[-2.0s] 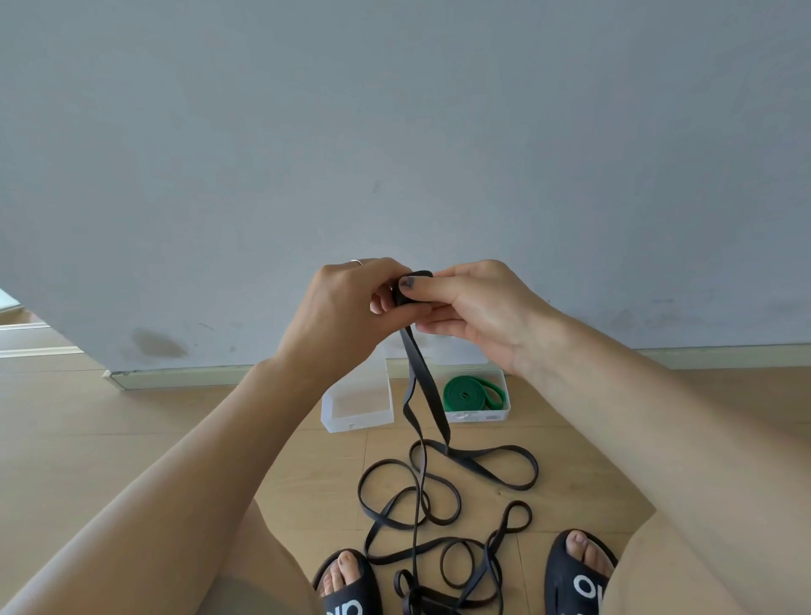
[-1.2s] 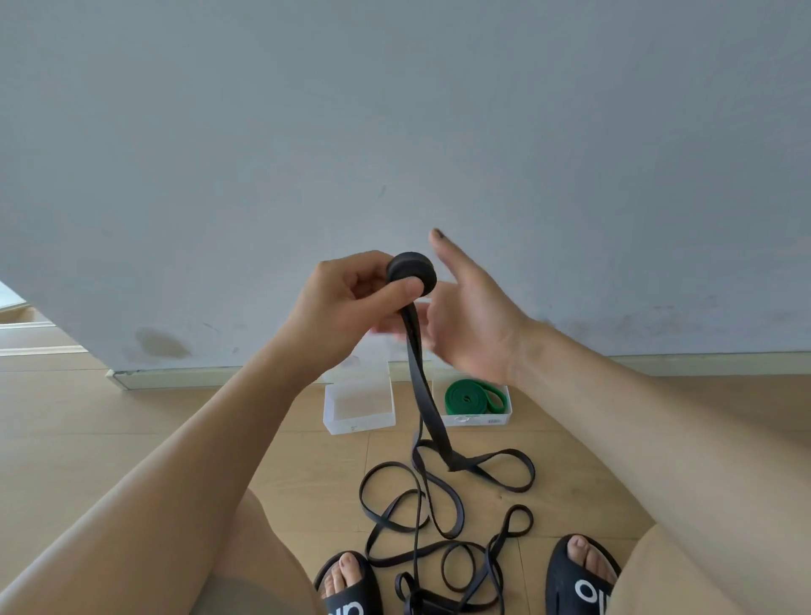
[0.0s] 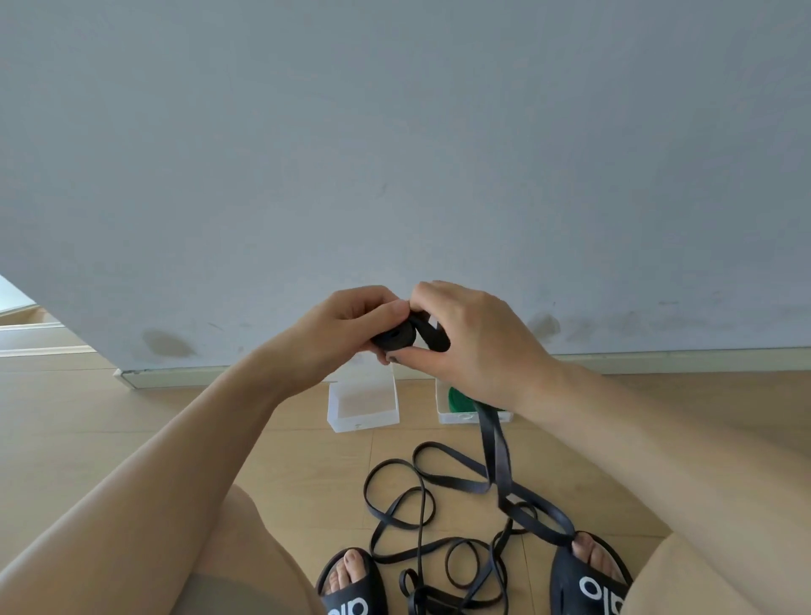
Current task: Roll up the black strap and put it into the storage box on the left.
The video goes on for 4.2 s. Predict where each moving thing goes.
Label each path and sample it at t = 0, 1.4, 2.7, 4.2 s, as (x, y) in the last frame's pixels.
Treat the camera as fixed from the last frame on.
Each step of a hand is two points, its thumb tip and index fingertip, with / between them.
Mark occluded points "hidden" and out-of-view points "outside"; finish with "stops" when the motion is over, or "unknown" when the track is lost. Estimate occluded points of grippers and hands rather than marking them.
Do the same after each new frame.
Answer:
wide black strap: (403, 334) (394, 317) (416, 322) (408, 328)
left hand: (402, 306)/(406, 336) (395, 293)/(402, 306) (411, 333)/(419, 327) (420, 335)/(412, 330)
right hand: (391, 349)/(419, 323) (412, 294)/(443, 331) (418, 317)/(413, 339) (405, 316)/(426, 339)

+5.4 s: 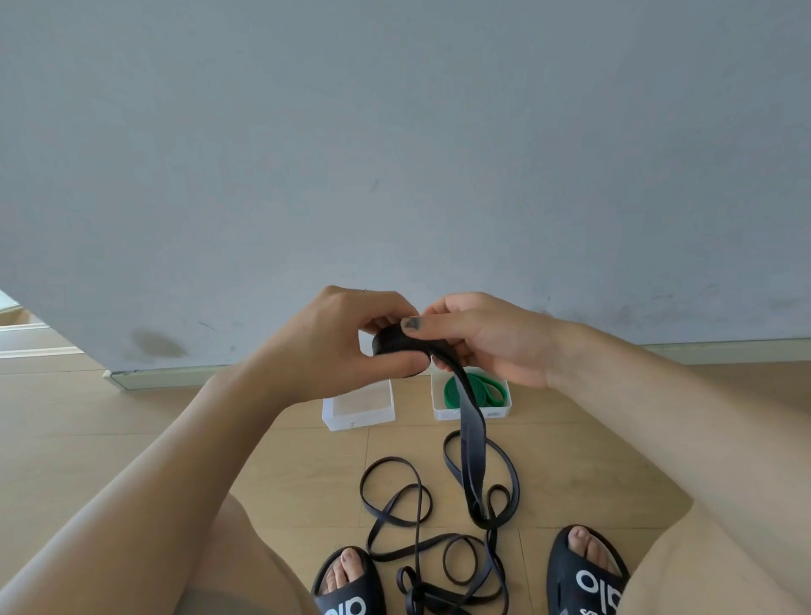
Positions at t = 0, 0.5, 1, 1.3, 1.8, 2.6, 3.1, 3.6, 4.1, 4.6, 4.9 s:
left hand: (419, 351)/(415, 338) (416, 341)/(413, 337) (393, 314)/(401, 309) (400, 323)/(401, 308) (406, 330)/(411, 325) (418, 339)/(408, 337) (418, 344)/(413, 341) (415, 343)/(411, 342) (415, 350)/(413, 345) (419, 364)/(407, 356) (407, 341)/(404, 334)
right hand: (403, 326)/(412, 338) (390, 324)/(404, 344) (417, 305)/(405, 328) (412, 307)/(399, 331) (404, 324)/(393, 343) (397, 320)/(408, 344) (393, 328)/(402, 361) (401, 323)/(392, 357) (403, 332)/(396, 366) (396, 330)/(405, 363) (410, 315)/(411, 332)

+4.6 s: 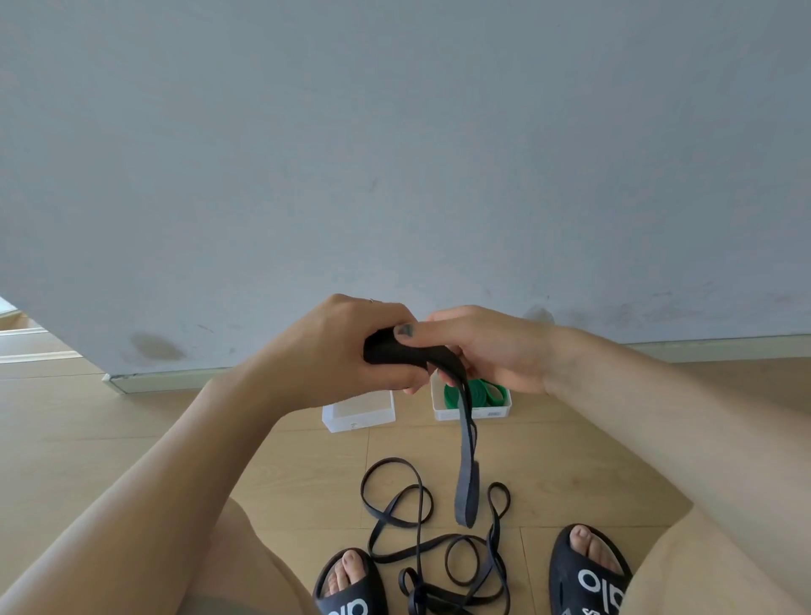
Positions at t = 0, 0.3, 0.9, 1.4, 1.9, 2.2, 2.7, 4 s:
wide black strap: (398, 353) (386, 346) (391, 331) (392, 343) (400, 349) (402, 362) (396, 356) (396, 367)
left hand: (418, 365)/(406, 358) (405, 342)/(402, 335) (403, 314)/(410, 308) (406, 330)/(409, 321) (415, 338)/(415, 331) (421, 344)/(414, 343) (414, 347)/(412, 344) (419, 351)/(408, 348)
right hand: (395, 331)/(404, 364) (409, 316)/(410, 333) (405, 303)/(378, 328) (406, 316)/(389, 346) (399, 322)/(396, 354) (395, 330)/(403, 368) (397, 326)/(388, 359) (389, 323)/(411, 364)

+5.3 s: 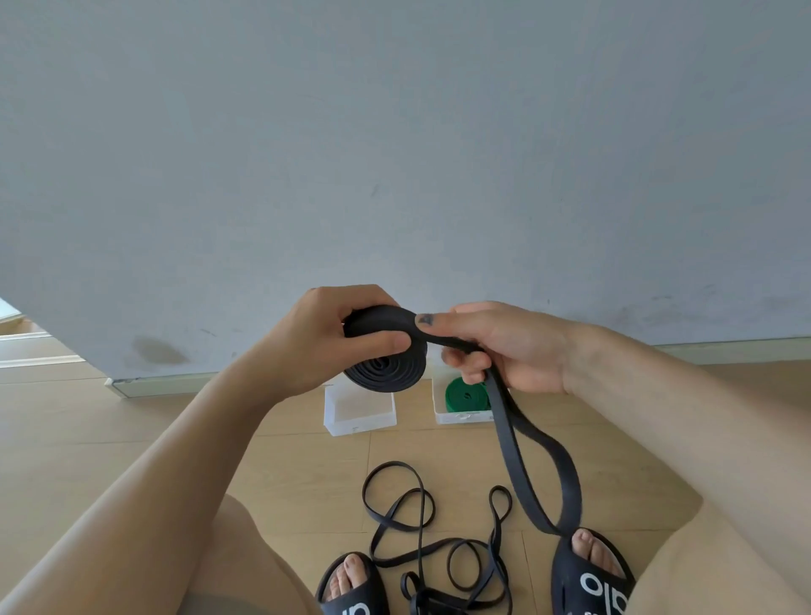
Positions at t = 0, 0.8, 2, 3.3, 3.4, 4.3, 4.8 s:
wide black strap: (388, 355) (401, 368) (387, 369) (409, 363) (413, 367) (393, 389) (384, 360)
left hand: (399, 339)/(402, 329) (418, 352)/(417, 339) (401, 352)/(398, 346) (413, 332)/(418, 327) (425, 362)/(420, 349) (428, 380)/(401, 375) (406, 314)/(400, 328)
right hand: (417, 325)/(426, 344) (403, 331)/(402, 368) (416, 333)/(428, 368) (418, 322)/(414, 358) (404, 335)/(419, 368) (410, 349)/(426, 364) (415, 302)/(436, 317)

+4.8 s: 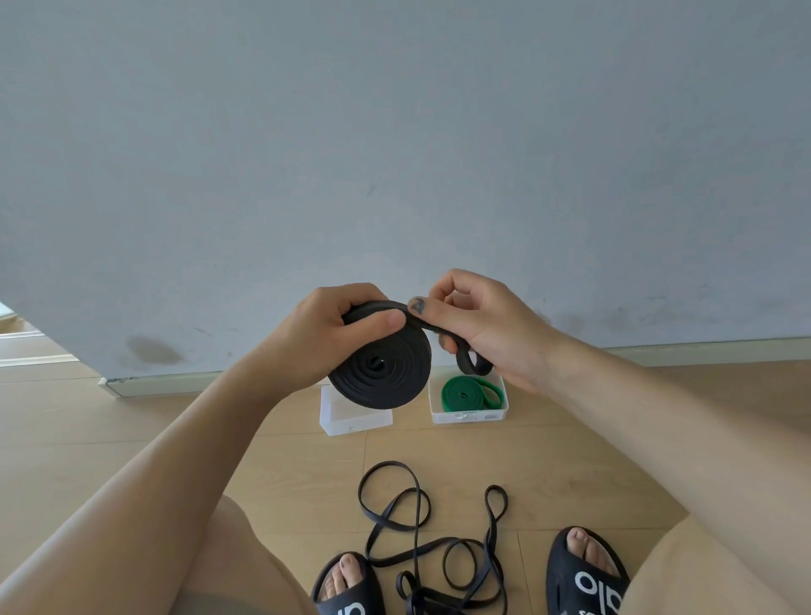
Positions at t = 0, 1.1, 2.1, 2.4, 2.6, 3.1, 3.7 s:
wide black strap: (380, 359) (359, 334) (358, 399) (368, 397) (370, 394) stops
clear plastic storage box: (355, 416) (355, 416) (355, 416) (354, 361) (357, 360) (362, 362) (369, 363)
left hand: (403, 314)/(396, 327) (343, 299)/(354, 320) (354, 411)/(335, 382) (364, 401)/(345, 375) (368, 397)/(348, 372) (368, 401)/(352, 380) (372, 400)/(354, 378)
right hand: (412, 301)/(432, 316) (367, 322)/(379, 320) (364, 389)/(371, 391) (376, 389)/(386, 392) (377, 387)/(387, 388) (382, 382)/(389, 385) (389, 394)/(392, 392)

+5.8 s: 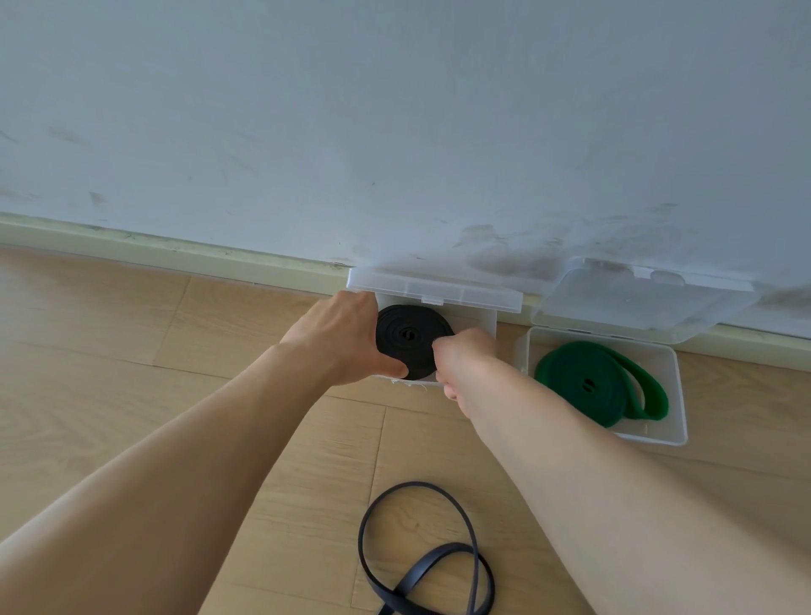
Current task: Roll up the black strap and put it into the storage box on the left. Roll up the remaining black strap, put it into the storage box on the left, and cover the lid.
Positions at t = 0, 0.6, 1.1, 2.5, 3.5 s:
thin black strap: (424, 564) (424, 564) (424, 564) hidden outside
clear plastic storage box: (435, 327) (434, 328) (423, 342) stops
left hand: (406, 371)/(366, 339) (405, 329)/(385, 287) (395, 404)/(385, 404) unknown
right hand: (439, 346)/(445, 347) (457, 343)/(466, 335) (440, 503)/(460, 482) unknown

